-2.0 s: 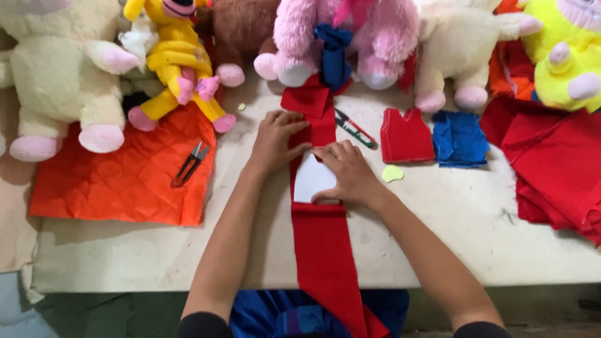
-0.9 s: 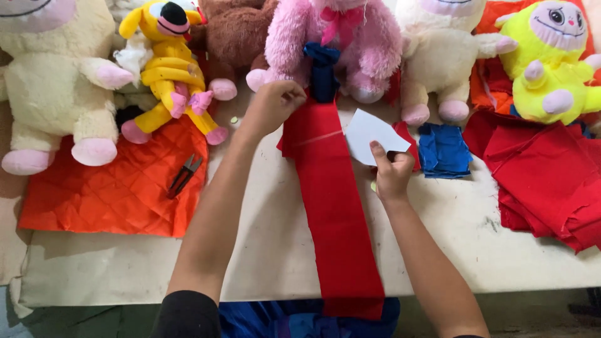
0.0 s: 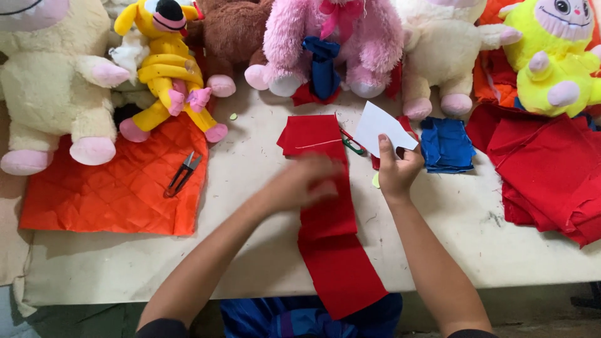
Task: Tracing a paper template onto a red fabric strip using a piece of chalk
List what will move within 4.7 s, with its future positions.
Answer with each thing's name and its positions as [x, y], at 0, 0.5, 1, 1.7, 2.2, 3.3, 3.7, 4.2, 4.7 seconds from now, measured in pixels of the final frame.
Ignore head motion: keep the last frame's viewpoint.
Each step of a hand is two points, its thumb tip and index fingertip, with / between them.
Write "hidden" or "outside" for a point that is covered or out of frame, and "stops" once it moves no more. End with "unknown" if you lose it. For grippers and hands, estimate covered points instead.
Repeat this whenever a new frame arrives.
long red fabric strip: [329, 207] [324, 194] [322, 173] [318, 180] [318, 180] [317, 204] stops
white paper template: [382, 131] [380, 131] [380, 131] [381, 127] [367, 129] [320, 180] [317, 181] [314, 176] [316, 175]
left hand: [329, 189]/[338, 169] [293, 120]/[296, 113] [295, 101]/[310, 86] [343, 229]/[352, 204] [313, 101]/[319, 88] [294, 145]/[297, 141] [301, 148]/[300, 139] [302, 179]/[304, 154] [302, 184]/[303, 156]
right hand: [379, 135]/[390, 130] [382, 134]/[393, 129] [380, 140]/[385, 134] [381, 135]/[394, 128] [379, 138]/[397, 130] [325, 158]/[324, 159] [324, 156]/[331, 150] [317, 177]/[320, 154] [319, 174]/[323, 151]

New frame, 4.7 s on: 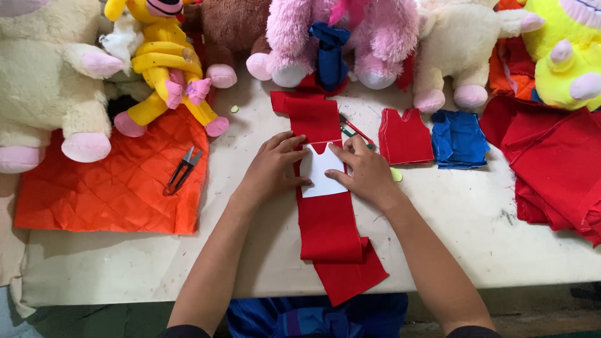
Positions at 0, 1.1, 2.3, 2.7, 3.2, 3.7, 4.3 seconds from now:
pale yellow chalk: [395, 175] [395, 175] [395, 175] [395, 175] [393, 185] [364, 197] [325, 199]
left hand: [308, 181]/[310, 152] [309, 182]/[310, 152] [319, 191]/[328, 171] [318, 191]/[329, 170] [307, 190]/[327, 171] stops
right hand: [327, 170]/[330, 147] [327, 169]/[330, 146] [329, 170]/[330, 146] [388, 168]/[399, 166] [388, 189]/[395, 177] [360, 197]/[352, 190] [324, 193]/[321, 191]

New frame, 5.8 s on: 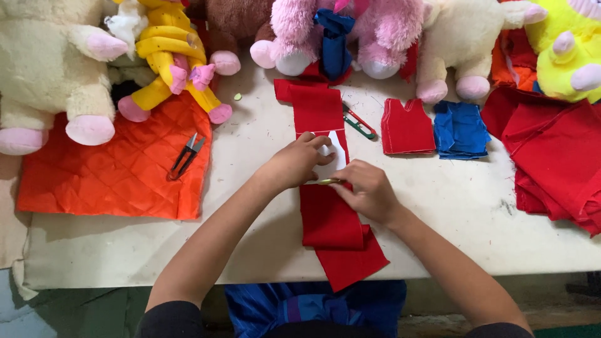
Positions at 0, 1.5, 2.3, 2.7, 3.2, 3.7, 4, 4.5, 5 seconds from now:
long red fabric strip: [321, 192] [321, 192] [321, 192] [321, 192] [321, 192] [321, 192] [334, 180] [325, 156] [325, 163]
white paper template: [327, 161] [326, 157] [327, 157] [326, 158] [327, 159] [286, 172] stops
pale yellow chalk: [328, 181] hidden hidden [334, 182] [386, 173] [404, 164] stops
left hand: [314, 176]/[329, 160] [315, 176]/[328, 164] [312, 178]/[327, 165] [313, 178]/[327, 165] [308, 180]/[321, 165] [318, 197]/[318, 156] [305, 152]/[307, 123] [312, 145]/[304, 99] [278, 179]/[269, 148]
right hand: [332, 182]/[329, 178] [315, 188]/[314, 187] [312, 187]/[311, 189] [339, 184]/[337, 185] [389, 175]/[386, 169] [350, 189]/[345, 179] [356, 143]/[356, 136] [330, 169]/[339, 162] [310, 218]/[313, 208]

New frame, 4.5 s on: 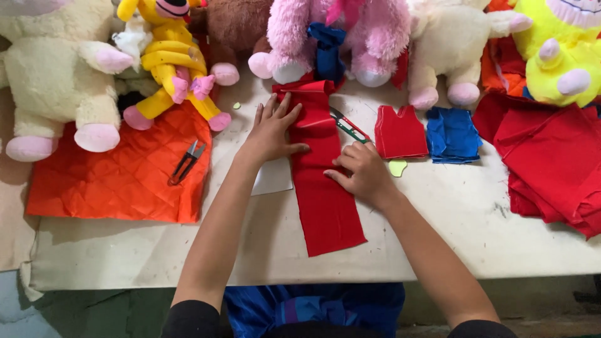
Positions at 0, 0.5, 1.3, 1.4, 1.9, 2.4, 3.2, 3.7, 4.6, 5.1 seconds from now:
long red fabric strip: [316, 158] [318, 165] [317, 180] [318, 180] [323, 196] stops
white paper template: [272, 175] [274, 167] [272, 180] [274, 178] [330, 172] [316, 154] [310, 161] [310, 164] stops
left hand: [308, 149]/[300, 106] [274, 182]/[266, 152] [272, 186]/[262, 154] [267, 170]/[263, 157] [309, 151]/[308, 140] [309, 168]/[304, 135] [307, 167]/[305, 146] stops
right hand: [325, 172]/[334, 165] [305, 220]/[309, 210] [313, 154]/[311, 139] [313, 151]/[309, 134] [340, 138]/[338, 133] [319, 162]/[326, 145] stops

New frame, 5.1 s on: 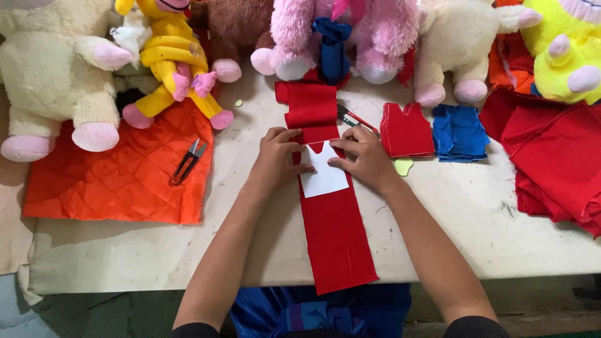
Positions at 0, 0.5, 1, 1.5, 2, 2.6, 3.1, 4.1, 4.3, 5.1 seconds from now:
pale yellow chalk: [403, 166] [403, 166] [403, 166] [403, 166] [402, 166] [409, 170] [359, 150] [348, 151] [348, 150] [318, 195]
left hand: [310, 166]/[306, 148] [315, 172]/[326, 162] [321, 189]/[329, 175] [321, 190]/[328, 175] [320, 189]/[327, 176] [322, 189]/[326, 176] [322, 189]/[328, 176] [320, 190]/[330, 174] [320, 190]/[329, 174] [316, 186]/[329, 173]
right hand: [328, 161]/[331, 147] [329, 162]/[332, 148] [350, 149]/[348, 140] [404, 178]/[410, 161] [402, 180]/[408, 162] [403, 178]/[406, 172] [356, 155]/[349, 154] [350, 152]/[346, 150] [350, 153]/[348, 150] [326, 196]/[323, 195]

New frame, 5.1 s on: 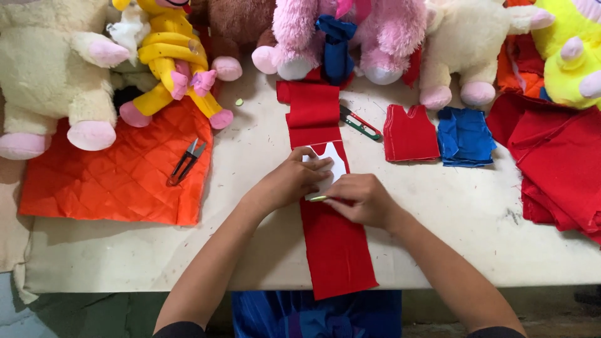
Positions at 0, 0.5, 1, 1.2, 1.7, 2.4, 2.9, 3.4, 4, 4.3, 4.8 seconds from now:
white paper template: [326, 170] [326, 168] [325, 172] [327, 173] [327, 172] [326, 173] [328, 172] [326, 171] [325, 164] [302, 175] [256, 163]
pale yellow chalk: [317, 198] [309, 199] [325, 195] [342, 193] [366, 188] [337, 194] [362, 184] [326, 195] [311, 193] [383, 146] [390, 157]
left hand: [316, 188]/[329, 175] [317, 189]/[330, 176] [317, 189]/[330, 175] [316, 190]/[329, 175] [316, 190]/[328, 175] [317, 191]/[329, 176] [317, 190]/[329, 175] [317, 190]/[329, 175] [318, 188]/[329, 177] [309, 181]/[297, 174] [318, 179]/[313, 147]
right hand: [326, 198]/[323, 197] [317, 200]/[317, 199] [334, 197]/[331, 194] [348, 195]/[346, 192] [371, 189]/[370, 185] [342, 194]/[341, 192] [367, 186]/[366, 183] [331, 197]/[331, 196] [318, 193]/[317, 191] [383, 146]/[379, 141] [381, 152]/[379, 146]

